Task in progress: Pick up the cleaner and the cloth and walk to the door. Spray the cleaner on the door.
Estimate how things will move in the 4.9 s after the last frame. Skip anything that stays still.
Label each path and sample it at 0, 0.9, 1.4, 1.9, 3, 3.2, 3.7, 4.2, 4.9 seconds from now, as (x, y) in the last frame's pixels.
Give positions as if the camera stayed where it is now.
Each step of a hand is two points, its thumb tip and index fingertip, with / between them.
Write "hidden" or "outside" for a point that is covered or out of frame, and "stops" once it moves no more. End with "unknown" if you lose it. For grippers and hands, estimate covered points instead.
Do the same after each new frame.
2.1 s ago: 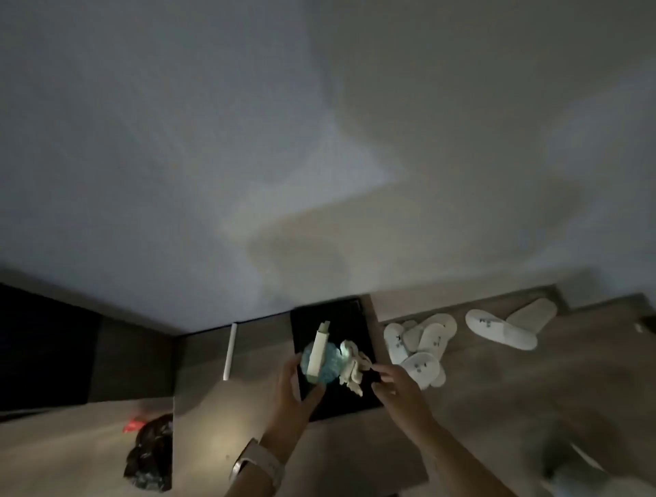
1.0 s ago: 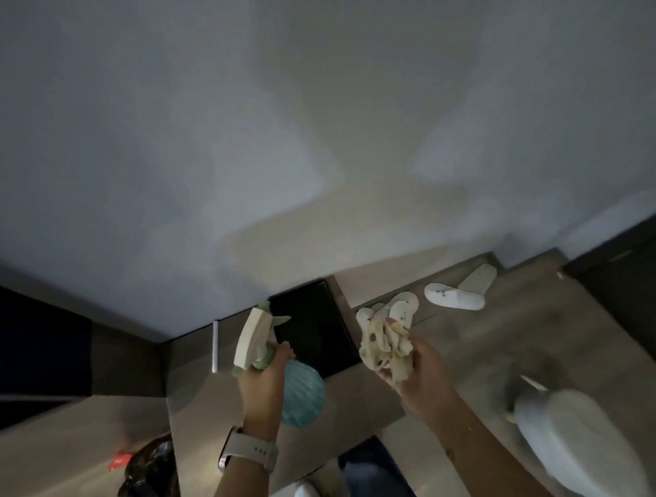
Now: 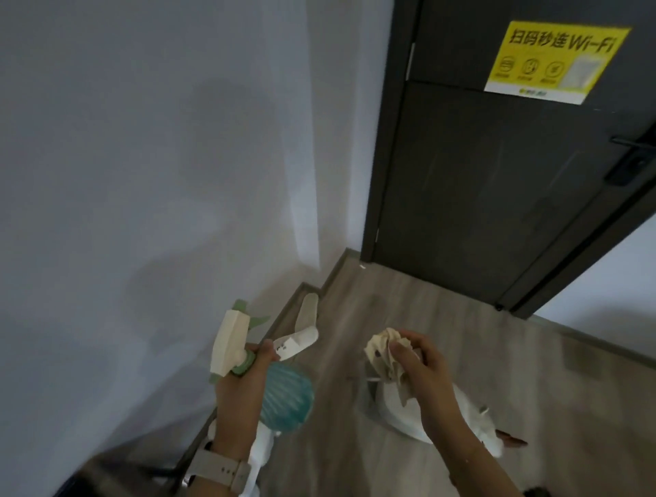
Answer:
teal spray bottle with white trigger head: (274, 383) (378, 135) (448, 99) (504, 7) outside outside outside outside outside
crumpled off-white cloth: (388, 359) (424, 168) (472, 133) (515, 58) outside outside outside outside outside
left hand: (271, 346)/(271, 352) (385, 114)/(381, 128) (446, 71)/(440, 87) outside outside outside outside outside outside
right hand: (394, 344)/(391, 336) (431, 164)/(432, 162) (472, 119)/(463, 123) (514, 39)/(501, 46) outside outside outside outside outside

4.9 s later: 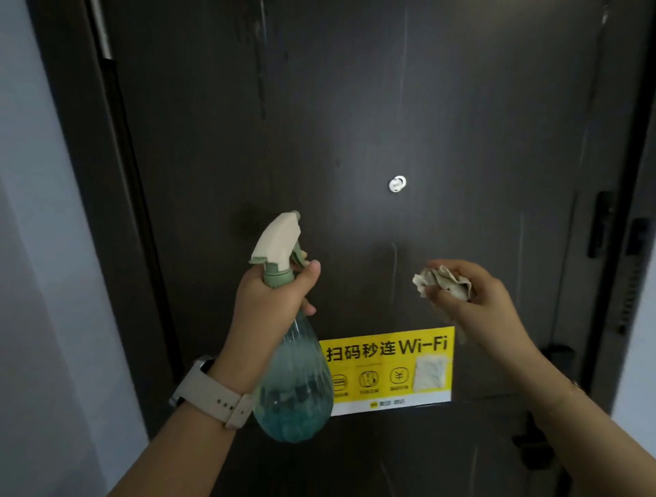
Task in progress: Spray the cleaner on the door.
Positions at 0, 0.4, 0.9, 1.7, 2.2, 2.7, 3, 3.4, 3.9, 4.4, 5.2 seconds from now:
teal spray bottle with white trigger head: (293, 359) (399, 373) (429, 377) (432, 170) (457, 171) (529, 154) (534, 200) (539, 304) (529, 352) outside outside
crumpled off-white cloth: (442, 284) (502, 262) (472, 246) (546, 147) (554, 143) (588, 130) (587, 136) (573, 178) (563, 206) (406, 387) (331, 422)
left hand: (315, 262)/(311, 261) (394, 284)/(391, 290) (410, 292)/(409, 298) (455, 80)/(443, 86) (494, 71)/(471, 75) (556, 70)/(553, 77) (563, 111)/(545, 112) (535, 231)/(525, 233) (517, 283)/(504, 283) (378, 427)/(360, 414) outside
right hand: (425, 287)/(427, 268) (494, 271)/(492, 244) (481, 266)/(468, 233) (555, 165)/(546, 133) (562, 163)/(552, 132) (590, 151)/(588, 118) (590, 158)/(589, 125) (580, 200)/(575, 169) (569, 221)/(565, 189) (417, 401)/(394, 372) (338, 423)/(320, 411)

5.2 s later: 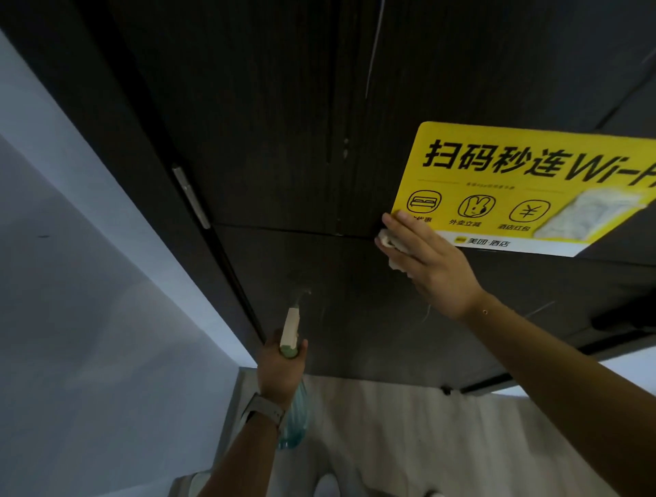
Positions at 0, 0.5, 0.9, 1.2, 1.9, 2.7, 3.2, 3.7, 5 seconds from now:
teal spray bottle with white trigger head: (293, 400) (281, 436) (288, 446) (345, 433) (398, 428) (381, 447) (460, 432) (526, 408) (476, 456)
crumpled off-white cloth: (393, 248) (395, 250) (400, 253) (471, 264) (493, 258) (474, 272) (615, 300) outside outside
left hand: (305, 342)/(298, 340) (293, 381)/(286, 378) (303, 394)/(294, 383) (358, 383)/(347, 358) (415, 364)/(401, 358) (389, 391)/(382, 384) (470, 378)/(465, 374) (536, 353)/(525, 339) (489, 411)/(479, 395)
right hand: (401, 250)/(380, 231) (404, 251)/(381, 232) (412, 255)/(385, 234) (477, 263)/(454, 243) (509, 255)/(481, 235) (478, 272)/(461, 253) (626, 304)/(605, 278) (653, 323)/(641, 302) (638, 321)/(637, 302)

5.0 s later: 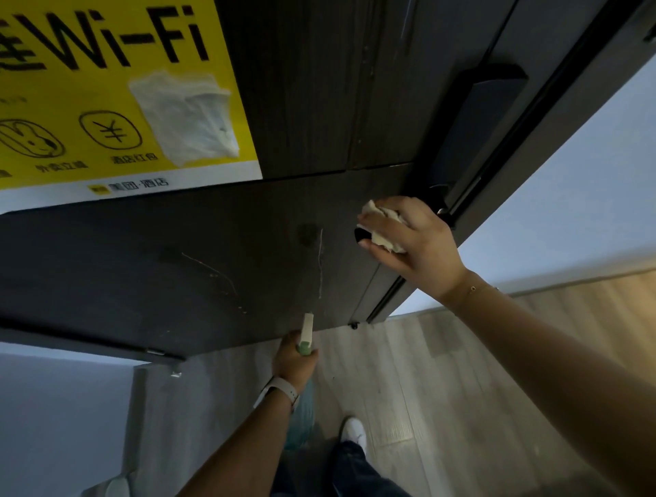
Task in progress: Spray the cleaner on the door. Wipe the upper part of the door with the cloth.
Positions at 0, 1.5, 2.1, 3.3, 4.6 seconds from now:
teal spray bottle with white trigger head: (303, 400) (51, 439) (136, 398) outside hidden
crumpled off-white cloth: (383, 226) (95, 394) (166, 382) outside hidden
left hand: (318, 351)/(309, 338) (56, 431)/(60, 440) (132, 393)/(127, 392) outside unknown
right hand: (364, 235)/(365, 214) (87, 405)/(84, 390) (161, 388)/(158, 380) outside unknown

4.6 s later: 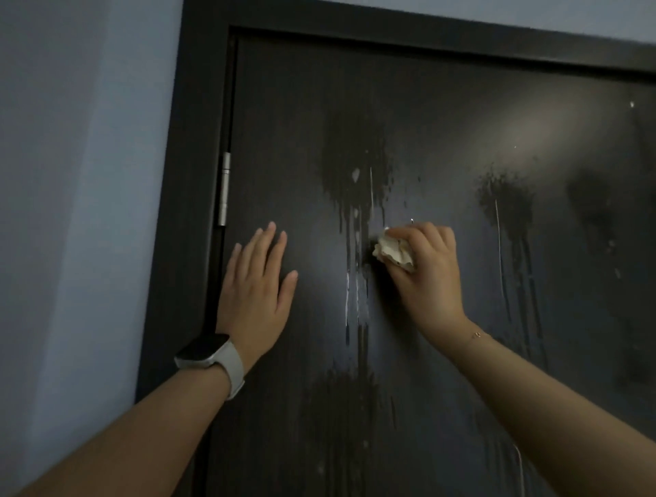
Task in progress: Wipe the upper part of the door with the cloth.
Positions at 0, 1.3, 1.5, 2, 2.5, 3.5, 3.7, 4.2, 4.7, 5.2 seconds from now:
crumpled off-white cloth: (394, 251) (346, 238) (385, 189) (358, 178) (332, 179) (356, 103) (273, 113) (313, 70) (412, 71) (250, 54)
left hand: (293, 271)/(281, 235) (287, 278)/(278, 238) (287, 279)/(278, 239) (287, 279)/(279, 240) (287, 278)/(279, 239) (230, 164)/(221, 129) (232, 164)/(223, 131) (228, 161)/(225, 134) (229, 166)/(229, 141) (229, 167)/(211, 125)
right hand: (388, 260)/(391, 238) (353, 238)/(344, 231) (390, 189)/(383, 184) (364, 182)/(355, 187) (338, 184)/(326, 181) (363, 103)/(352, 111) (278, 112)/(271, 113) (318, 72)/(315, 81) (417, 66)/(414, 75) (254, 47)/(248, 44)

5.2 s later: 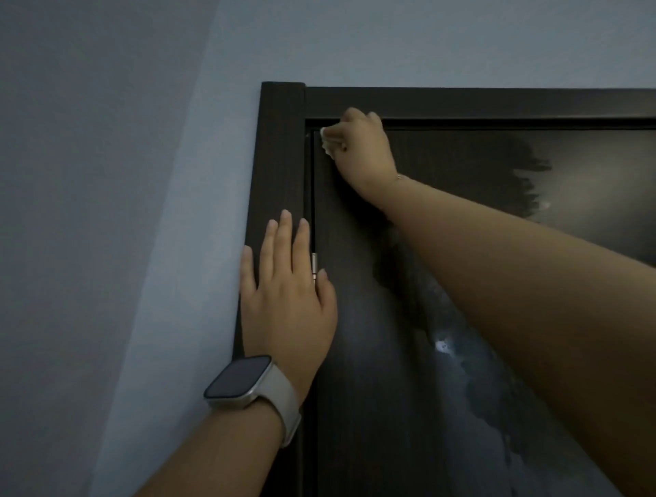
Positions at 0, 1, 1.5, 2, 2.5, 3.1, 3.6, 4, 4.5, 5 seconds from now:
crumpled off-white cloth: (328, 142) (352, 249) (358, 179) (417, 211) (437, 251) (416, 465) (361, 354) (342, 263) (341, 418) outside
left hand: (317, 270)/(295, 222) (313, 262)/(293, 223) (316, 262)/(291, 222) (316, 263)/(291, 222) (316, 265)/(289, 223) (309, 370)/(284, 310) (302, 376)/(282, 315) (302, 379)/(286, 314) (282, 395)/(280, 325) (283, 447)/(275, 377)
right hand: (333, 136)/(325, 133) (370, 254)/(343, 239) (371, 182)/(354, 173) (434, 213)/(411, 203) (458, 260)/(431, 239) (444, 485)/(401, 453) (386, 369)/(350, 351) (354, 264)/(333, 251) (366, 427)/(328, 411) outside

